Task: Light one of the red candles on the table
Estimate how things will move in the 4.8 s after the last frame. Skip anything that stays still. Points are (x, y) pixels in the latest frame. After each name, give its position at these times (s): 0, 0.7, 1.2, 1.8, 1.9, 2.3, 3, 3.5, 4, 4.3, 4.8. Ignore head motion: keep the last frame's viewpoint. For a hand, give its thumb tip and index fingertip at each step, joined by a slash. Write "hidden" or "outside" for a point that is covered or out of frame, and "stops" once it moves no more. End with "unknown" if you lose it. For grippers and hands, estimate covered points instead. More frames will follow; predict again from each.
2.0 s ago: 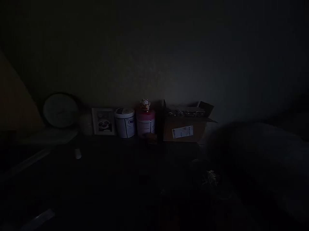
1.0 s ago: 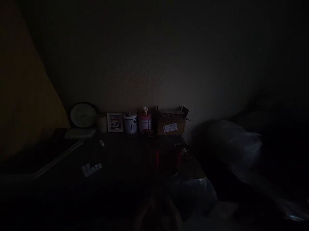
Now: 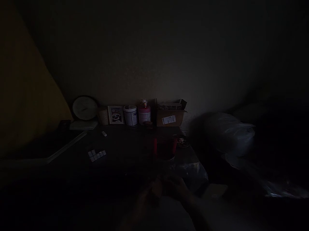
small matchbox: (157, 187) (155, 193) (154, 193) (153, 196) (154, 196) (153, 193) (156, 195) (157, 195) (157, 194) (156, 187) (156, 181)
left hand: (151, 180)/(158, 182) (152, 182)/(154, 184) (150, 183)/(155, 188) (151, 184)/(157, 193) (151, 185)/(156, 194) (153, 197)/(158, 191) (154, 198)/(161, 184) (156, 198)/(162, 182) (156, 196)/(161, 181) (151, 182)/(157, 174) (149, 179)/(153, 173)
right hand: (165, 179)/(163, 179) (165, 187)/(160, 186) (164, 189)/(159, 193) (165, 183)/(161, 194) (165, 183)/(161, 194) (164, 186)/(158, 191) (166, 182)/(159, 192) unknown

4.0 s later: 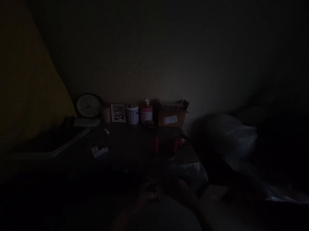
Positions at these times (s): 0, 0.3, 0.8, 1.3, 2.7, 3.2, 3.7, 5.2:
small matchbox: (157, 192) (156, 184) (156, 179) (153, 176) (156, 170) (149, 165) (148, 167) (145, 167)
wooden matchstick: hidden hidden (171, 170) hidden (169, 165) (172, 161) (175, 161) (168, 152)
left hand: (156, 193)/(162, 179) (152, 179)/(157, 172) (150, 176)/(154, 171) (151, 172)/(151, 167) (154, 168)/(154, 162) (144, 164)/(148, 160) (143, 163)/(147, 159) (143, 161)/(146, 159)
right hand: (166, 183)/(163, 186) (173, 171)/(171, 171) (172, 170)/(169, 168) (173, 168)/(172, 167) (169, 169)/(168, 164) (176, 162)/(175, 162) (179, 162)/(179, 160) (171, 155)/(171, 154)

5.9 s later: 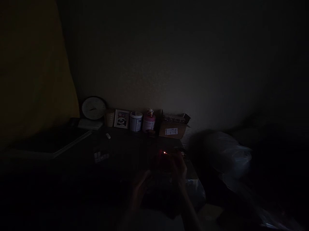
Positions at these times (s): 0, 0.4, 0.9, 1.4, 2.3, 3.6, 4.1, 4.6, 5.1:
small matchbox: hidden hidden hidden hidden hidden hidden (152, 183) (154, 186) (159, 187)
wooden matchstick: (167, 154) (164, 151) (163, 150) (162, 150) hidden hidden hidden hidden hidden
left hand: (145, 175)/(146, 172) (143, 176)/(145, 172) (142, 176)/(144, 171) (139, 175)/(144, 171) (140, 177)/(143, 173) (144, 174)/(146, 171) (150, 176)/(151, 178) (154, 179)/(154, 182) (156, 187)/(155, 185)
right hand: (170, 157)/(170, 157) (167, 153)/(167, 154) (167, 152)/(166, 152) (165, 152)/(165, 152) unknown

